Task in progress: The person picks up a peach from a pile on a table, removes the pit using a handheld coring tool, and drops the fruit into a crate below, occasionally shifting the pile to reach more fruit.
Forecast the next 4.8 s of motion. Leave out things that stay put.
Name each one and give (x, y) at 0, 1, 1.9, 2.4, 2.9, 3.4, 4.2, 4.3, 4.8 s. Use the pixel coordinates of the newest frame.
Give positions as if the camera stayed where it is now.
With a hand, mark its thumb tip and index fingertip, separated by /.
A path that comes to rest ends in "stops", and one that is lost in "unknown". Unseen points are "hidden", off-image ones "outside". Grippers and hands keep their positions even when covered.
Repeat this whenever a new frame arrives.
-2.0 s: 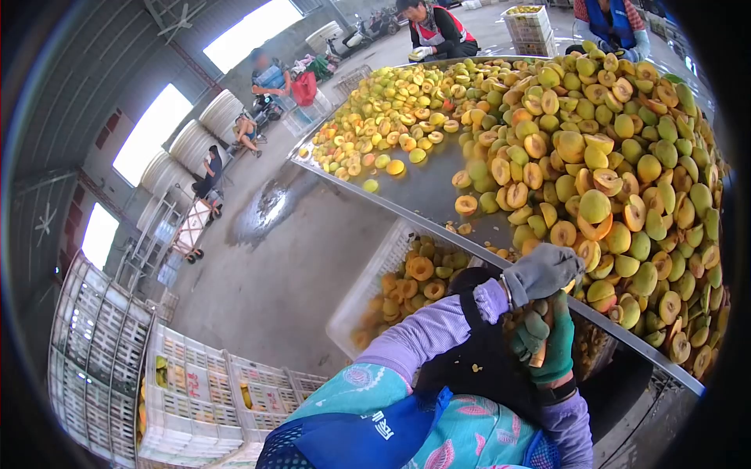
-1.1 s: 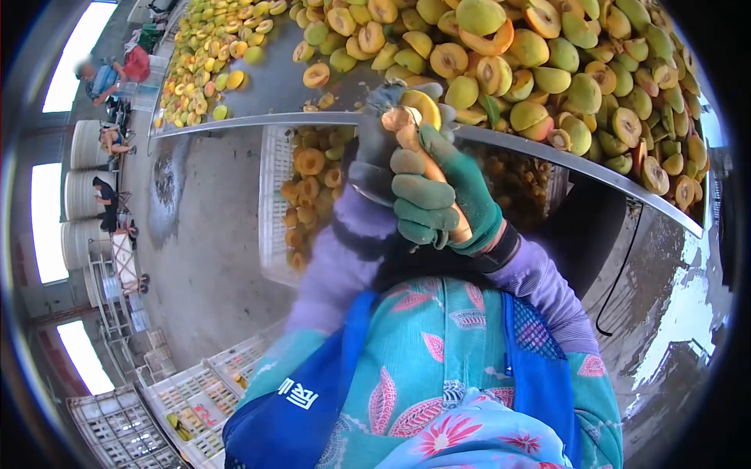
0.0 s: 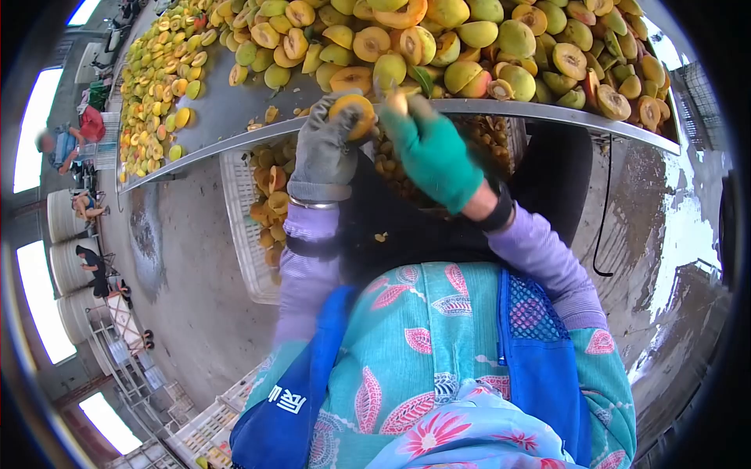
wooden-handled coring tool: (400, 108) (405, 158) (426, 170) (429, 119) (396, 122) (398, 131) (412, 179) (425, 168) (412, 181)
peach half: (352, 116) (389, 111) (326, 137) hidden hidden hidden hidden hidden hidden
peach half: (351, 81) (351, 81) (351, 81) (339, 73) (366, 104) (383, 112) (405, 100) (404, 92) (250, 176)
left hand: (362, 114)/(361, 97) (372, 90)/(388, 88) (299, 121)/(320, 117) (351, 80)/(341, 68) (332, 81)/(370, 70) (386, 95)/(388, 83) (409, 59)/(421, 75) (403, 56)/(420, 73) (232, 156)/(261, 148)
right hand: (385, 110)/(390, 122) (387, 136)/(389, 150) (415, 126)/(421, 166) (412, 109)/(409, 127) (387, 130)/(402, 131) (391, 136)/(397, 143) (395, 118)/(393, 157) (407, 108)/(397, 152) (400, 136)/(411, 188)

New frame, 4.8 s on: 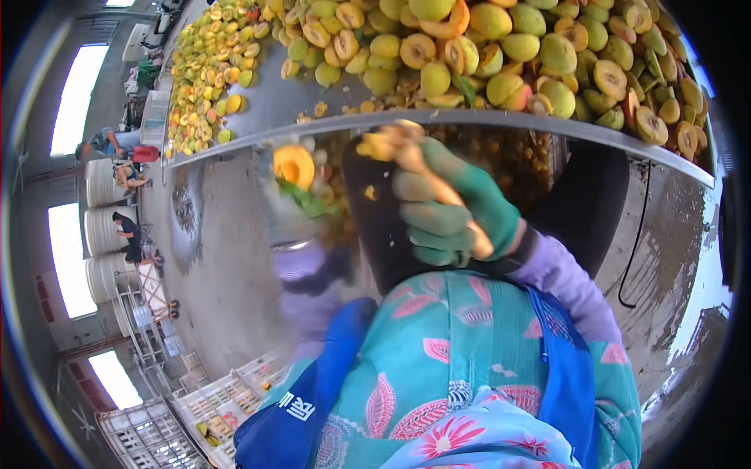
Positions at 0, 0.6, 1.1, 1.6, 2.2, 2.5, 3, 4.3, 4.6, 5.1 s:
wooden-handled coring tool: (439, 188) (467, 156) (446, 128) (429, 129) (427, 144) (433, 153) (436, 182) (440, 181) (478, 184) (412, 132)
peach half: hidden hidden (344, 83) (412, 112) (418, 126) (427, 129) (433, 120) (426, 123) (309, 185) hidden
peach half: hidden hidden hidden (323, 86) (323, 86) (323, 86) (323, 86) (323, 86) (323, 86) (351, 99)
left hand: (278, 147)/(306, 142) (328, 72)/(321, 61) (357, 93)/(345, 64) (409, 111)/(408, 81) (391, 112)/(411, 97) (408, 110)/(425, 105) (413, 90)/(433, 96) (433, 126)/(437, 117) (313, 117)/(300, 118) (364, 116)/(354, 92)
right hand: (432, 144)/(437, 194) (454, 113)/(444, 138) (432, 133)/(435, 146) (419, 135)/(431, 144) (417, 149)/(424, 159) (421, 150)/(423, 167) (424, 139)/(415, 164) (437, 139)/(431, 181) (474, 142)/(464, 168) (404, 138)/(416, 144)

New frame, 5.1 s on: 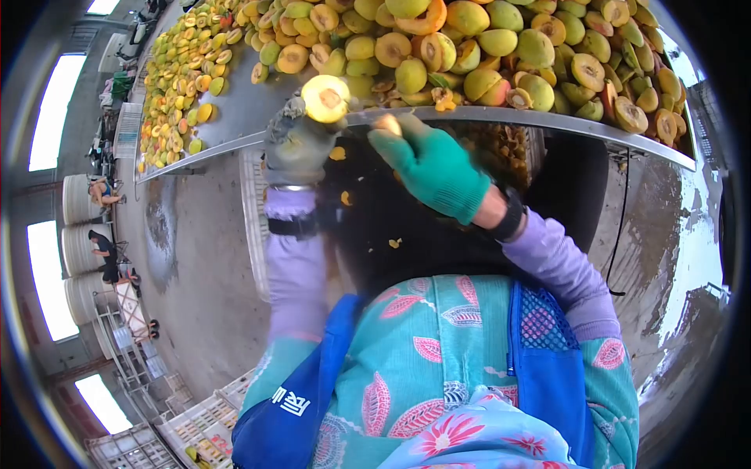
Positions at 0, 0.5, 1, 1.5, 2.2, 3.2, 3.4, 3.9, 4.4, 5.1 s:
wooden-handled coring tool: (391, 128) (393, 145) (396, 159) (413, 194) (456, 178) (401, 146) (398, 159) (418, 203) (462, 172) (403, 130)
peach half: (325, 98) (378, 129) (392, 138) (414, 132) hidden hidden hidden hidden hidden hidden
peach half: hidden hidden hidden hidden (359, 93) (392, 126) (389, 138) (407, 143) (287, 191) hidden
peach half: hidden hidden hidden hidden hidden hidden (366, 82) (366, 82) (366, 82) (384, 103)
left hand: (338, 116)/(328, 91) (344, 114)/(375, 103) (364, 105)/(395, 106) (421, 102)/(429, 114) (287, 136)/(280, 141) (367, 109)/(391, 98) (359, 112)/(390, 107) (398, 104)/(411, 115) (279, 136)/(279, 135) (366, 84)/(393, 81)
right hand: (382, 133)/(395, 141) (383, 153)/(393, 159) (385, 166)/(395, 170) (408, 146)/(393, 187) (448, 135)/(432, 157) (389, 159)/(401, 156) (387, 161)/(391, 176) (399, 158)/(395, 196) (452, 123)/(447, 149) (395, 133)/(407, 144)

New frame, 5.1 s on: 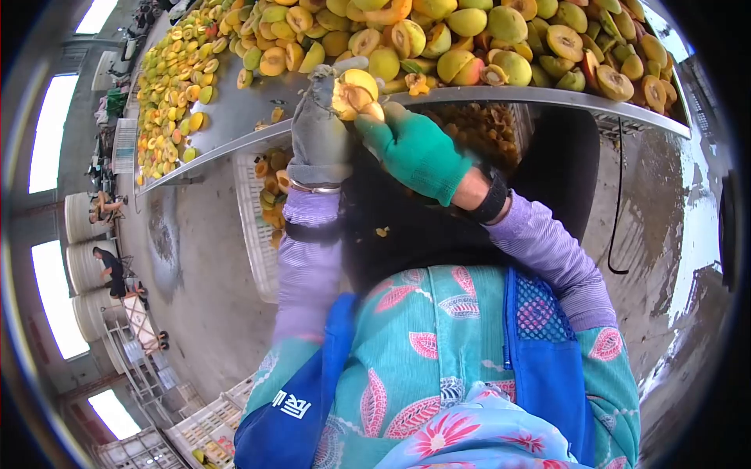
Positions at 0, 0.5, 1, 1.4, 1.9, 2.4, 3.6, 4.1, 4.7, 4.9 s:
wooden-handled coring tool: (373, 115) (383, 136) (391, 175) (385, 177) (432, 156) (388, 123) (404, 165) (449, 148) (390, 130) (388, 131)
peach half: (356, 93) (365, 117) (385, 122) (357, 114) hidden hidden hidden hidden hidden hidden
peach half: hidden (343, 74) (343, 74) (343, 74) (360, 90) (377, 107) (377, 102) hidden hidden hidden
left hand: (332, 75)/(361, 69) (344, 99)/(357, 89) (381, 103)/(383, 94) (325, 99)/(359, 99) (345, 64)/(337, 55) (348, 82)/(372, 84) (353, 84)/(383, 88) (362, 76)/(354, 52) (349, 89)/(373, 82) (358, 96)/(370, 87)
right hand: (364, 118)/(380, 129) (372, 144)/(385, 150) (373, 142)/(372, 171) (382, 135)/(390, 178) (420, 107)/(417, 139) (375, 133)/(393, 140) (396, 121)/(400, 163) (443, 95)/(427, 127) (377, 140)/(393, 147) (375, 143)/(394, 147)

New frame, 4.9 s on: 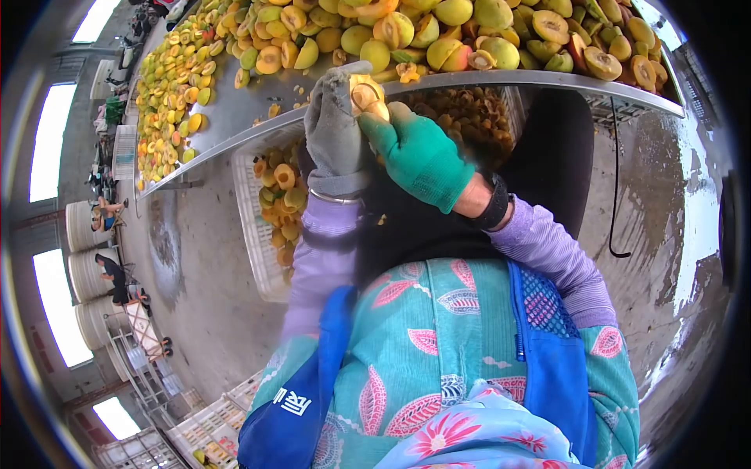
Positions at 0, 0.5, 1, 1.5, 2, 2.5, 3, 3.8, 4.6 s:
wooden-handled coring tool: (379, 114) (392, 156) (380, 148) (413, 114) (357, 104) (360, 112) (372, 107) (379, 122) (416, 116)
peach half: (366, 95) (380, 93) (318, 110) hidden hidden hidden hidden hidden hidden
peach half: (307, 54) (307, 54) (307, 54) (300, 40) (335, 85) (339, 89) (358, 78) (369, 64) hidden
left hand: (349, 81)/(360, 73) (362, 64)/(377, 70) (300, 88)/(326, 80) (307, 60)/(303, 48) (309, 72)/(334, 64) (317, 75)/(334, 70) (340, 60)/(355, 59) (359, 38)/(375, 43) (339, 58)/(329, 44)
right hand: (366, 124)/(386, 130) (371, 109)/(366, 148) (376, 101)/(383, 140) (399, 73)/(391, 110) (343, 107)/(356, 121) (345, 117)/(355, 134) (357, 106)/(363, 119) (363, 71)/(356, 117) (395, 77)/(397, 105)

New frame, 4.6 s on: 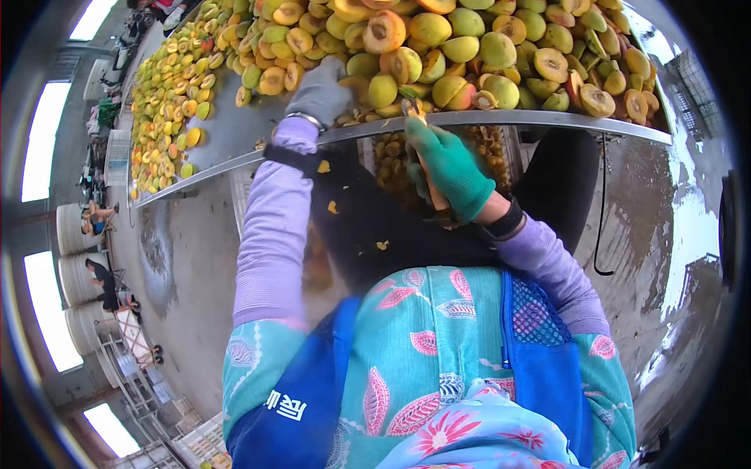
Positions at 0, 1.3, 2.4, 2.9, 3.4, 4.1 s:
wooden-handled coring tool: (425, 162) (388, 167) (411, 147) (384, 173) (387, 184) (446, 175)
peach half: hidden (377, 128) (397, 99) (351, 121) (348, 118) hidden
left hand: (347, 88)/(336, 72) (364, 99)/(374, 98) (387, 69)/(411, 88) (328, 89)/(362, 94) (322, 102)/(346, 92) (356, 72)/(355, 58)
right hand: (408, 124)/(408, 150) (372, 146)/(372, 172) (401, 115)/(398, 150) (370, 134)/(384, 174) (383, 137)/(394, 183) (432, 133)/(423, 165)

